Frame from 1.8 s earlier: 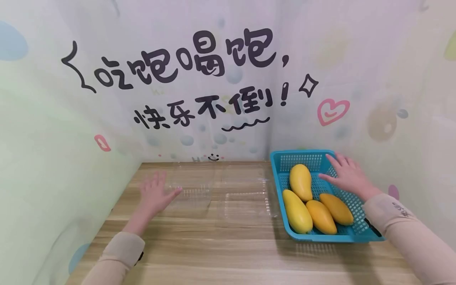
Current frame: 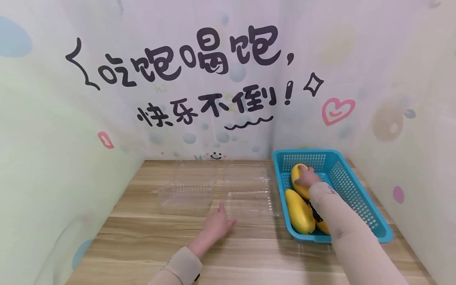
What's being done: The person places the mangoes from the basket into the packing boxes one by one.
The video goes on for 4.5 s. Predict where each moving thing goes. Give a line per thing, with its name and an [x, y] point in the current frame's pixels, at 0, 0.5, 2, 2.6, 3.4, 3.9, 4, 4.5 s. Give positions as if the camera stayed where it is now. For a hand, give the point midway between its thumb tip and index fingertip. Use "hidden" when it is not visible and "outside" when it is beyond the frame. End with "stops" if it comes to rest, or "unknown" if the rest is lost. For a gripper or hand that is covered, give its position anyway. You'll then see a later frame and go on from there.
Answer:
yellow mango: [302, 180] [301, 180] [303, 182] [306, 176] [266, 160] [247, 186] [245, 189] [242, 199]
right hand: [297, 174] [297, 175] [300, 178] [302, 170] [261, 154] [242, 181] [240, 185] [236, 195]

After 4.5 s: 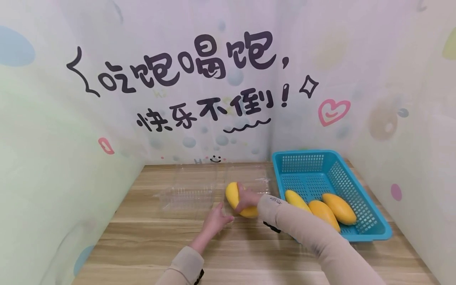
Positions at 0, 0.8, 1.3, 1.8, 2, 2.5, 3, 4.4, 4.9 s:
right hand: [236, 197] [238, 199] [239, 199] [261, 170] [277, 170] [289, 193] [287, 198] [319, 190] [328, 198]

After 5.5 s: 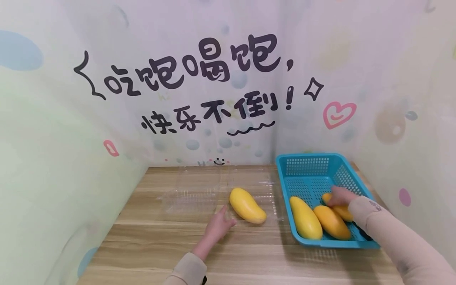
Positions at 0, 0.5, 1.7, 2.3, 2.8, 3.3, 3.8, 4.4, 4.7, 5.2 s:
small orange-yellow mango: [340, 208] [341, 207] [325, 199] [325, 193] [310, 169] [280, 164] [263, 188] [264, 200] stops
right hand: [328, 197] [329, 196] [316, 194] [315, 186] [300, 162] [270, 158] [256, 184] [257, 198] stops

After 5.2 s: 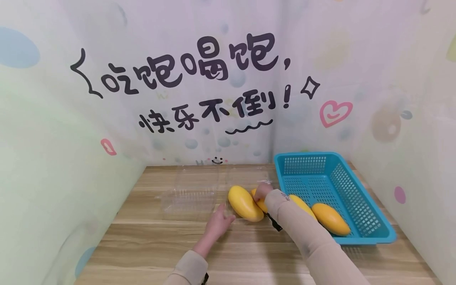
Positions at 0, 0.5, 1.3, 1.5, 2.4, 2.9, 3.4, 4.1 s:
right hand: [257, 198] [253, 199] [256, 175] [260, 175] [265, 177] [266, 178] [270, 173] [270, 166]

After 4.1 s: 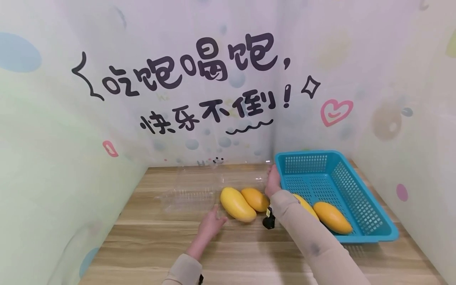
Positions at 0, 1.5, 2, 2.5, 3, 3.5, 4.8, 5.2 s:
left hand: [221, 211] [213, 212] [213, 210] [217, 213] [219, 217] [219, 217] [226, 215] [242, 224]
right hand: [271, 166] [271, 198] [271, 205] [274, 205] [277, 205] [277, 205] [262, 222] [276, 213]

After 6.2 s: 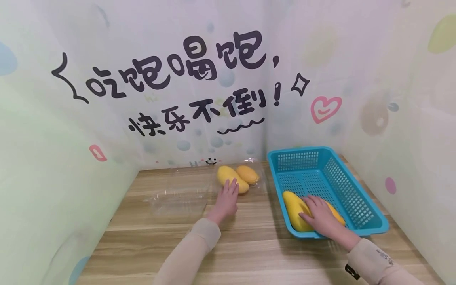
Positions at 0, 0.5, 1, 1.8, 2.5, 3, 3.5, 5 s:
clear plastic clamshell box: [179, 200] [179, 200] [179, 200] [185, 207] [183, 209] [189, 202] [220, 207] [242, 215]
left hand: [236, 194] [234, 188] [195, 169] [161, 206] [157, 206] [163, 200] [191, 202] [212, 213]

